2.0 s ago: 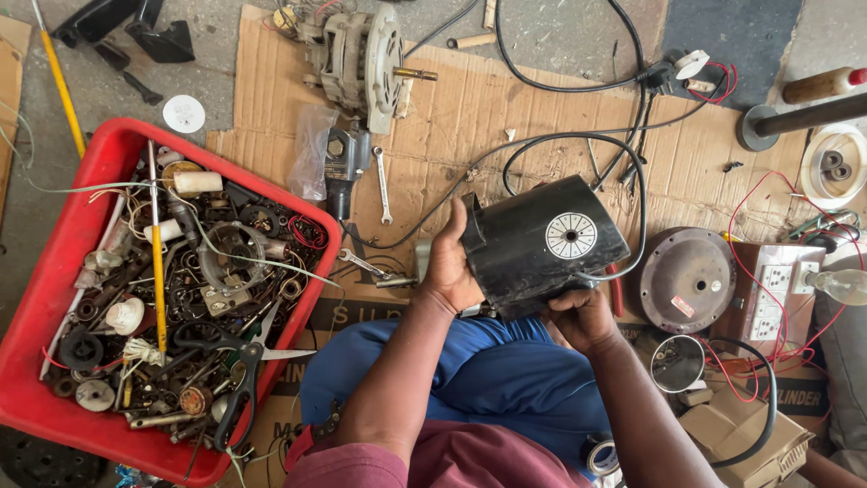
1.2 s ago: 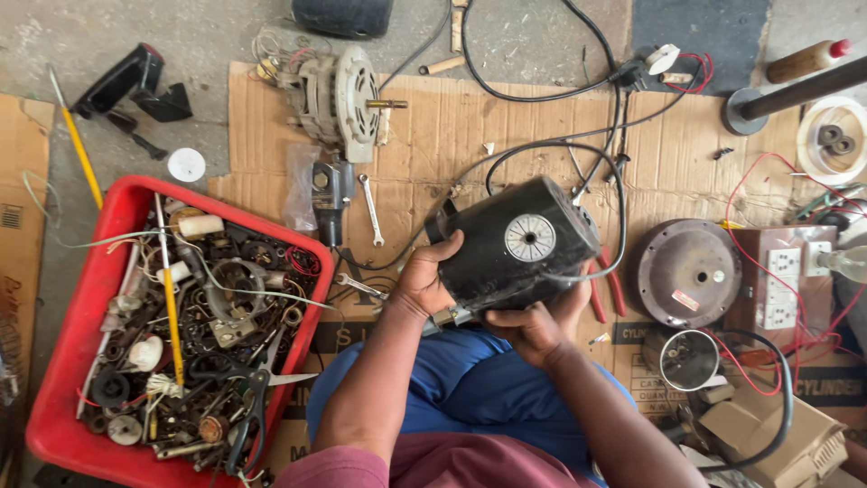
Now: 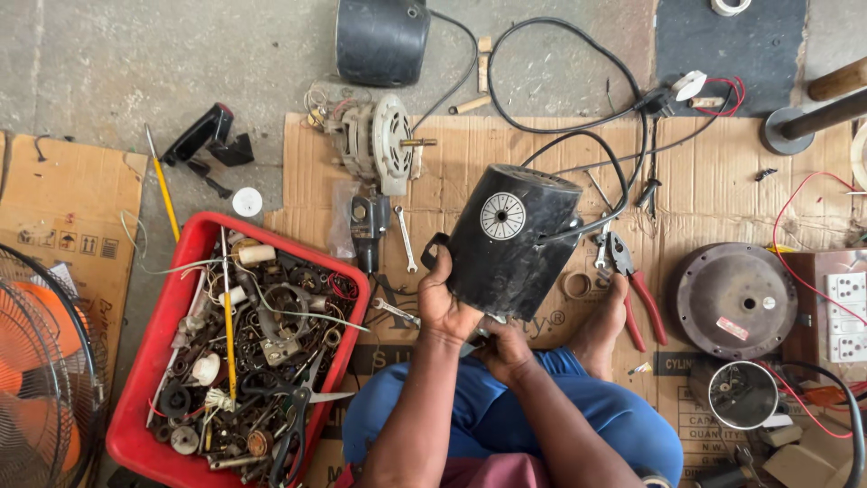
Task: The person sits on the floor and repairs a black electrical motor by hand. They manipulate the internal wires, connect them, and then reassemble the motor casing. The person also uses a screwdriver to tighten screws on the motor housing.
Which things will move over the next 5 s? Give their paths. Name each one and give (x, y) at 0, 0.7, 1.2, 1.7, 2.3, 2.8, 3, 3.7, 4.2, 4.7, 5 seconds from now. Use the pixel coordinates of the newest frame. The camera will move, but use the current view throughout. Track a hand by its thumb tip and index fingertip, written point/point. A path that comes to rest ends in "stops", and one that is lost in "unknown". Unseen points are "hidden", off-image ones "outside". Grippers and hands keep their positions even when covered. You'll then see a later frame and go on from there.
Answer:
black cylindrical motor casing: (512, 241) (522, 245) (538, 299) (524, 333) (568, 353) (565, 351) (553, 346) (607, 367) (602, 402) (612, 381) (614, 374)
grey metal motor core with coloured wires: (482, 332) (485, 351) hidden hidden hidden hidden hidden hidden (472, 384) (487, 365) (487, 364)
left hand: (440, 247)/(472, 231) (446, 262)/(477, 238) (450, 344)/(486, 306) (441, 361)/(480, 329) (462, 376)/(504, 340) (459, 449)/(496, 355) (489, 453)/(503, 379) (551, 414)/(543, 362) (571, 388)/(610, 359) (570, 399)/(603, 383) (577, 392)/(614, 379)
right hand: (479, 321)/(479, 308) (489, 345)/(486, 323) (497, 405)/(492, 368) (523, 419)/(527, 354) outside/(753, 439) (613, 389)/(636, 257) (596, 386)/(634, 257) (633, 413)/(702, 296) outside/(689, 365) outside/(674, 336) (670, 472)/(664, 321)

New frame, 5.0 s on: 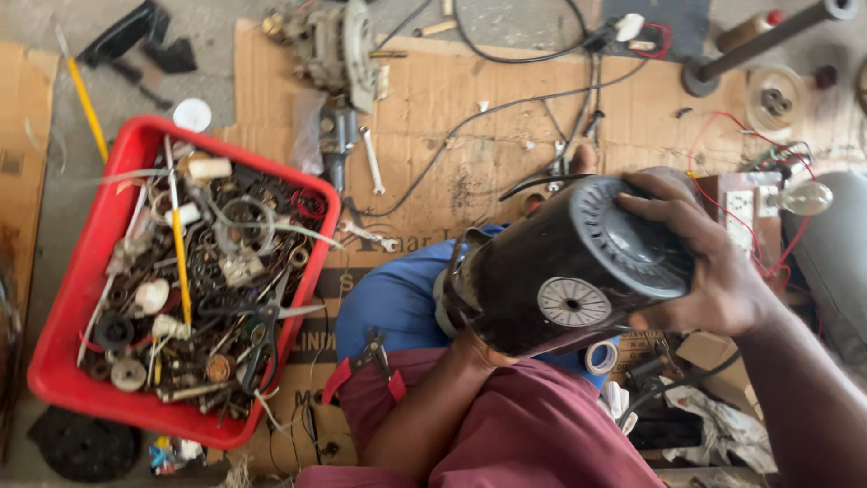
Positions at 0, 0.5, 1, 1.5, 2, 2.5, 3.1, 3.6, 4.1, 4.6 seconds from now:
black cylindrical motor casing: (576, 274) (563, 270) (565, 264) (578, 289) (592, 277) (622, 283) (620, 279) (598, 289) (585, 300) (580, 294)
grey metal motor core with coloured wires: (454, 294) (451, 302) (450, 297) (454, 293) (467, 292) (478, 284) (476, 286) (470, 285) (464, 285) (465, 293)
left hand: (539, 306)/(568, 294) (544, 268)/(582, 256) (541, 264)/(580, 253) (544, 267)/(584, 260) (550, 259)/(592, 254) (542, 278)/(578, 274) (534, 289)/(556, 285) (491, 328)/(550, 288) (487, 308)/(546, 276) (490, 324)/(541, 290)
right hand: (636, 327)/(624, 201) (624, 329)/(606, 206) (626, 325)/(613, 199) (615, 364)/(626, 236) (643, 346)/(681, 227) (670, 350)/(680, 271) (668, 337)/(664, 326) (648, 352)/(643, 321) (621, 357)/(619, 324) (625, 361)/(612, 317)

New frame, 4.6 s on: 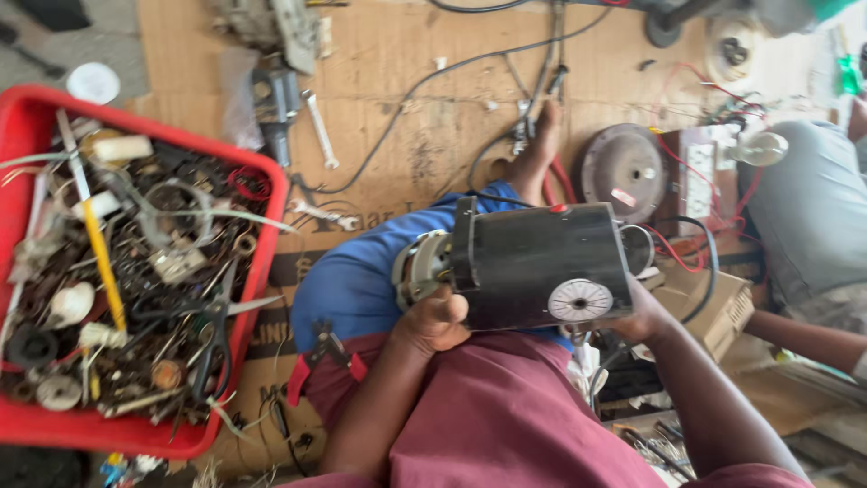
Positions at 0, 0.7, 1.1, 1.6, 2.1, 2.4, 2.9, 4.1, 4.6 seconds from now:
black cylindrical motor casing: (542, 266) (540, 264) (540, 276) (547, 269) (543, 283) (556, 283) (546, 277) (540, 279) (535, 279)
left hand: (451, 304)/(504, 265) (426, 303)/(485, 244) (443, 287)/(480, 268) (434, 301)/(490, 256) (408, 305)/(488, 264) (442, 308)/(496, 263) (451, 327)/(500, 268) (434, 306)/(483, 259) (426, 286)/(480, 243)
right hand: (582, 328)/(572, 285) (576, 331)/(564, 275) (581, 343)/(570, 288) (586, 343)/(578, 297) (589, 352)/(579, 318) (603, 357)/(594, 325) (595, 316)/(581, 283) (597, 334)/(587, 288) (590, 330)/(584, 285)

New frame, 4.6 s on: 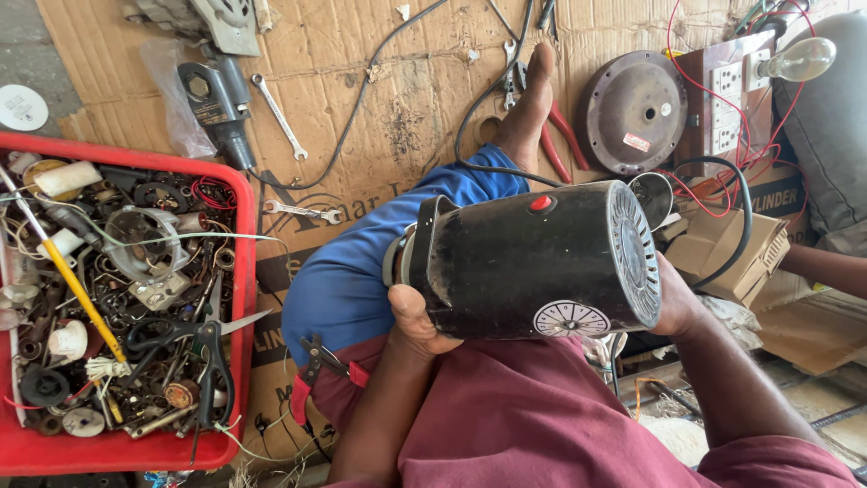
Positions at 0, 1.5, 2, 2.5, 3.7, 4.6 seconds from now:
black cylindrical motor casing: (536, 263) (515, 274) (528, 260) (536, 271) (555, 229) (551, 212)
grey metal motor core with coloured wires: (401, 266) (395, 277) (398, 271) (405, 264) (428, 257) (426, 265)
left hand: (408, 302)/(469, 236) (386, 286)/(472, 232) (384, 273)/(476, 228) (387, 268)/(489, 231) (471, 241)/(531, 209) (536, 275)/(530, 229)
right hand: (603, 306)/(594, 253) (590, 340)/(608, 229) (593, 325)/(649, 290) (620, 343)/(649, 317) (604, 260)/(621, 256) (619, 241)/(614, 236)

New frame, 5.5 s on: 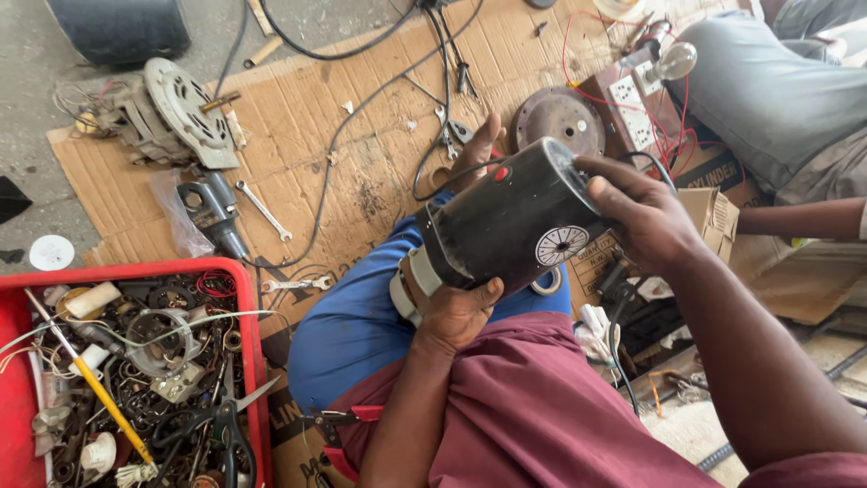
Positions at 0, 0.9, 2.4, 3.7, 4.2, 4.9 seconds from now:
black cylindrical motor casing: (518, 220) (507, 234) (520, 203) (540, 204) (550, 202) (545, 215)
grey metal motor core with coloured wires: (417, 285) (408, 304) (385, 297) stops
left hand: (496, 281)/(491, 241) (410, 315)/(465, 236) (478, 304)/(484, 301) (463, 284)/(458, 270) (479, 283)/(436, 223) (482, 279)/(466, 250)
right hand: (592, 189)/(583, 165) (541, 204)/(535, 137) (557, 154)/(520, 154) (593, 176)/(553, 164) (600, 169)/(560, 162) (602, 200)/(562, 178)

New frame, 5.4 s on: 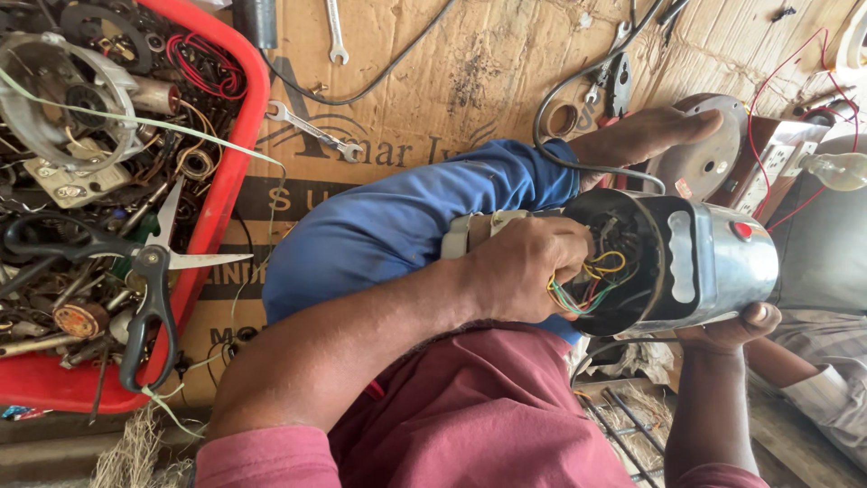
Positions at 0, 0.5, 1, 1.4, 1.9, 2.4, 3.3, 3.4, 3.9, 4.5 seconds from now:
black cylindrical motor casing: (673, 264) (668, 269) (663, 269) (650, 269) (654, 262) (674, 226) (654, 263) (648, 270) (627, 277) (604, 290)
grey metal motor core with coloured wires: (484, 244) (486, 247) (488, 242) (491, 240) (484, 254) (474, 286) (448, 280) (451, 281) (441, 252) (483, 230)
left hand: (580, 322)/(559, 276) (624, 275)/(592, 243) (597, 265)/(584, 233) (592, 272)/(579, 242) (564, 268)/(574, 239) (557, 234)/(567, 192) (527, 277)/(544, 223) (530, 282)/(538, 226) (543, 295)/(553, 256) (539, 310)/(594, 275)
right hand: (756, 308)/(722, 239) (753, 310)/(712, 239) (740, 309)/(706, 246) (729, 307)/(700, 249) (744, 303)/(716, 227) (778, 266)/(741, 214) (762, 314)/(727, 251) (748, 326)/(717, 260) (710, 352)/(694, 249) (681, 364)/(679, 263)

